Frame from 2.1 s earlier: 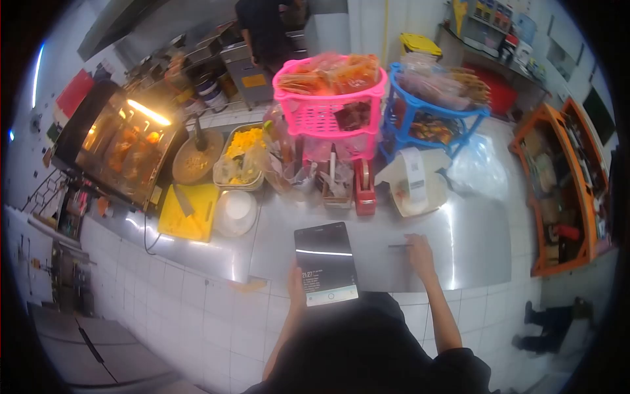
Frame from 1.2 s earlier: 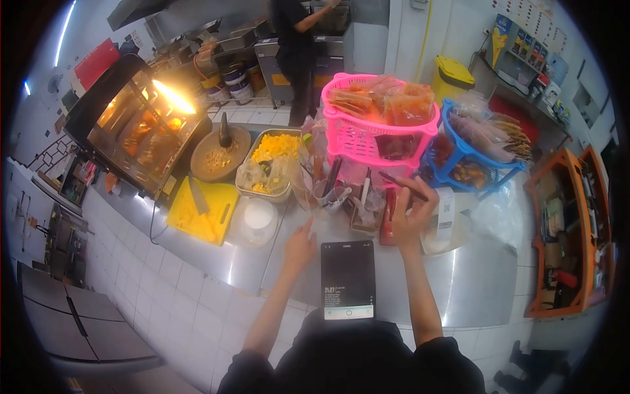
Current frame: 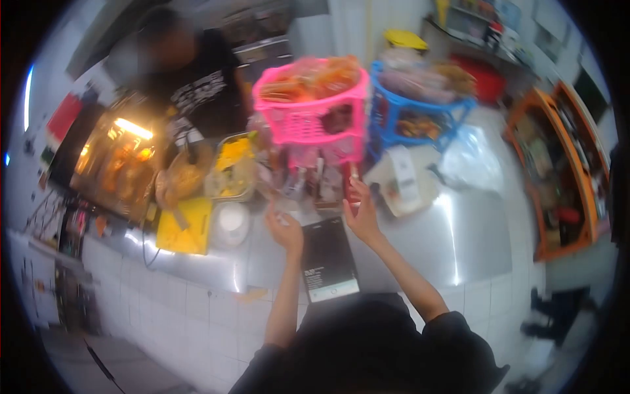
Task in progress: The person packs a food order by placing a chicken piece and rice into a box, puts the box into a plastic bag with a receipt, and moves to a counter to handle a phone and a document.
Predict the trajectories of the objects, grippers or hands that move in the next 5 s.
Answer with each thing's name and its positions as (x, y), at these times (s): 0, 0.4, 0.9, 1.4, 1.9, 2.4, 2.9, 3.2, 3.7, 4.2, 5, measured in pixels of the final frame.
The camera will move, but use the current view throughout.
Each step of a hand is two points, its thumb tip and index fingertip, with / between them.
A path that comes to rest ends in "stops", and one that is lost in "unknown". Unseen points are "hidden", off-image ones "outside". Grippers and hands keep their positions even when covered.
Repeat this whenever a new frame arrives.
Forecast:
long white paper receipt: (404, 174) (402, 167) (408, 195) (269, 238) (161, 282) (166, 285) (137, 280) (128, 289) (139, 269) (212, 238) (159, 310)
large fried chicken piece: hidden hidden (185, 217) (185, 217) (185, 217) (185, 217) (185, 217) (182, 218) (196, 214) (431, 182) (422, 184)
small clear plastic sheet: hidden hidden hidden hidden hidden hidden (180, 213) (189, 215) (202, 217) (442, 189) (194, 217)
left hand: (287, 212)/(279, 198) (397, 177)/(394, 179) (403, 159)/(409, 153) (247, 229)/(254, 213) (147, 278)/(143, 265) (153, 282)/(142, 271) (129, 276)/(122, 270) (123, 286)/(118, 282) (134, 267)/(131, 260) (206, 230)/(196, 222) (144, 307)/(135, 303)
right hand: (345, 200)/(355, 178) (418, 178)/(433, 159) (420, 223)/(439, 194) (492, 257)/(448, 185) (444, 175)/(469, 172) (427, 169)/(447, 162) (178, 222)/(173, 196) (191, 215)/(182, 196) (197, 209)/(208, 200) (435, 189)/(453, 178) (194, 225)/(183, 196)

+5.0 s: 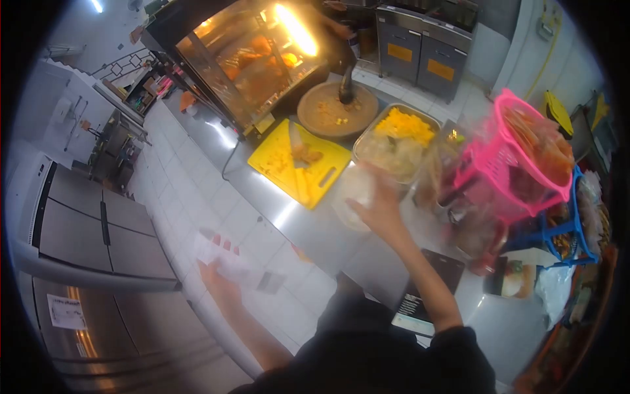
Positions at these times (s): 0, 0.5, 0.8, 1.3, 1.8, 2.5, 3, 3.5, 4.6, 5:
long white paper receipt: (234, 264) (201, 252) (231, 231) (425, 278) (386, 276) (335, 142) (390, 201) (501, 303) (517, 332) (517, 332)
red takeaway food box: (515, 277) (515, 277) (515, 277) (515, 277) (515, 277) (515, 277) (515, 277) (515, 277) (517, 277) (509, 296)
small fried chicken piece: (307, 156) (299, 158) (366, 201) hidden hidden hidden hidden (509, 274) stops
small clear plastic sheet: (362, 192) (300, 151) (374, 180) (509, 270) (512, 279) (444, 211) (362, 125) (393, 138) (418, 156) (418, 156)
left hand: (219, 258)/(203, 238) (191, 251)/(184, 239) (220, 228)/(218, 215) (395, 264)/(376, 230) (355, 268)/(341, 237) (326, 139)/(313, 125) (367, 209)/(348, 165) (479, 321)/(486, 264) (513, 296)/(515, 288) (517, 279)/(516, 273)
right hand: (353, 199)/(365, 160) (297, 154)/(290, 141) (377, 193)/(392, 154) (512, 278)/(529, 257) (513, 292)/(534, 272) (472, 226)/(485, 199) (376, 134)/(378, 115) (405, 146)/(405, 121) (539, 288)/(550, 277) (527, 318)/(539, 309)

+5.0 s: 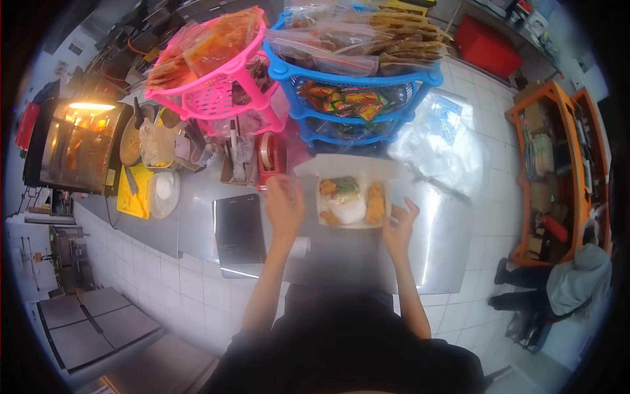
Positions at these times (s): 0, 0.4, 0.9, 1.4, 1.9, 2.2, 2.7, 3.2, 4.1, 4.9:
red takeaway food box: (350, 197) (366, 214) (366, 214) (364, 212) (366, 210) (366, 211) (366, 212) (369, 209) (376, 232) (374, 227)
left hand: (297, 182)/(290, 177) (340, 207)/(331, 193) (351, 215)/(338, 189) (342, 189)/(331, 182) (338, 190)/(330, 183) (344, 196)/(331, 184) (351, 211)/(336, 188) (350, 209)/(331, 195) (363, 248)/(357, 214) (370, 253)/(371, 217)
right hand: (389, 215)/(405, 196) (399, 213)/(403, 200) (390, 214)/(405, 199) (398, 227)/(418, 217) (344, 216)/(363, 203) (348, 231)/(367, 219) (396, 209)/(408, 199) (403, 201)/(416, 189) (412, 228)/(421, 209) (398, 250)/(397, 235)

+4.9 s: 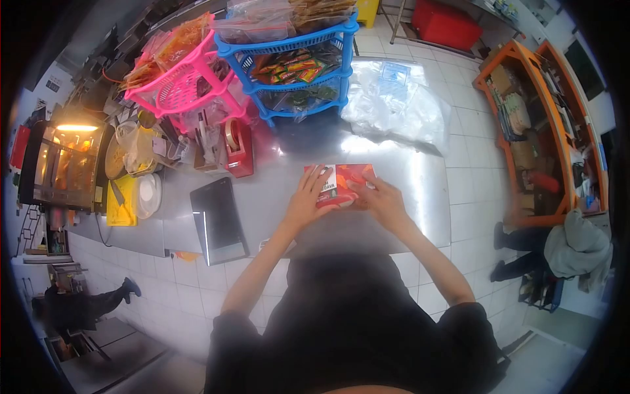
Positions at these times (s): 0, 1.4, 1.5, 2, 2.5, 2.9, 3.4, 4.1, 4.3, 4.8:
red takeaway food box: (341, 186) (353, 194) (351, 194) (341, 190) (337, 188) (344, 188) stops
clear plastic carrier bag: hidden hidden hidden hidden hidden hidden (415, 109) (414, 110) (416, 112) (479, 131)
left hand: (338, 207)/(330, 168) (111, 116)/(107, 113) (108, 122)/(104, 119) (322, 200)/(324, 169) (331, 212)/(345, 184) (337, 211)/(348, 194) (339, 211)/(347, 196) (344, 197)/(346, 192) (343, 196)/(344, 191) (407, 176)/(395, 140)
right hand: (364, 196)/(357, 178) (378, 180)/(391, 161) (377, 179)/(391, 159) (368, 180)/(381, 166) (357, 211)/(347, 188) (365, 195)/(355, 179) (423, 132)/(418, 102) (429, 126)/(424, 107) (430, 123)/(427, 106) (517, 102)/(510, 62)

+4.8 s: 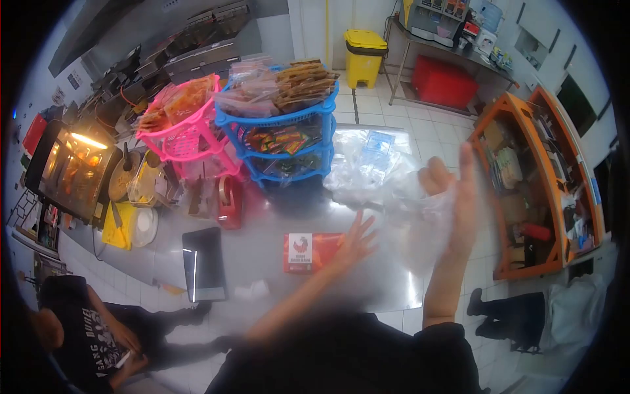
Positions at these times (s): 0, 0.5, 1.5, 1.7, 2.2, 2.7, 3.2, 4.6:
red takeaway food box: (314, 252) (314, 252) (314, 252) (314, 252) (314, 252) (348, 275) (332, 218) (341, 226)
clear plastic carrier bag: (413, 215) (393, 229) (353, 235) (340, 222) (259, 228) (287, 247) (297, 255) (331, 246)
left hand: (370, 245)/(364, 211) (356, 222)/(352, 206) (301, 216)/(288, 211) (300, 227)/(294, 218) (238, 218)/(233, 206) (279, 220)/(282, 215) (291, 210)/(288, 212) (376, 375)/(382, 362)
right hand: (455, 184)/(457, 141) (475, 235)/(485, 220) (429, 249)/(455, 229) (358, 225)/(382, 199) (295, 249)/(308, 189) (335, 289)/(359, 267) (315, 244)/(348, 210) (309, 254)/(377, 235)

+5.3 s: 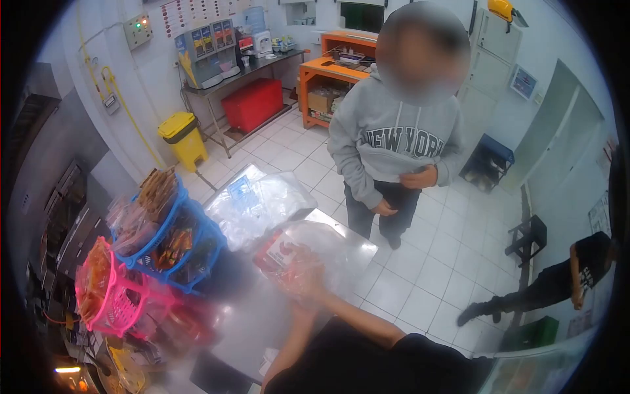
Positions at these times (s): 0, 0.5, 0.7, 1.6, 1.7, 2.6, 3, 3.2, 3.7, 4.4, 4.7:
long white paper receipt: (269, 362) (269, 362) (269, 362) (269, 362) (263, 362) (334, 322) (334, 264) (334, 237) (376, 272) (329, 221) (330, 227)
red takeaway food box: (287, 262) (298, 280) (298, 285) (306, 287) stops
clear plastic carrier bag: (305, 268) (307, 288) (306, 293) (292, 305) (304, 306) stops
left hand: (291, 284)/(301, 271) (274, 310)/(273, 309) (284, 285)/(263, 262) (261, 334)/(231, 301) (268, 353)/(246, 328) (317, 311)/(301, 310) (274, 218)/(255, 189) (256, 174)/(239, 146) (368, 241)/(361, 230) (312, 184)/(313, 175) (303, 182)/(302, 178)
right hand: (285, 280)/(296, 253) (296, 296)/(298, 269) (294, 301)/(295, 272) (311, 304)/(301, 285) (330, 326)/(313, 311) (351, 320)/(348, 292) (395, 304)/(402, 271) (408, 290)/(415, 259) (397, 238)/(405, 212) (356, 253)/(368, 214) (363, 253)/(382, 220)

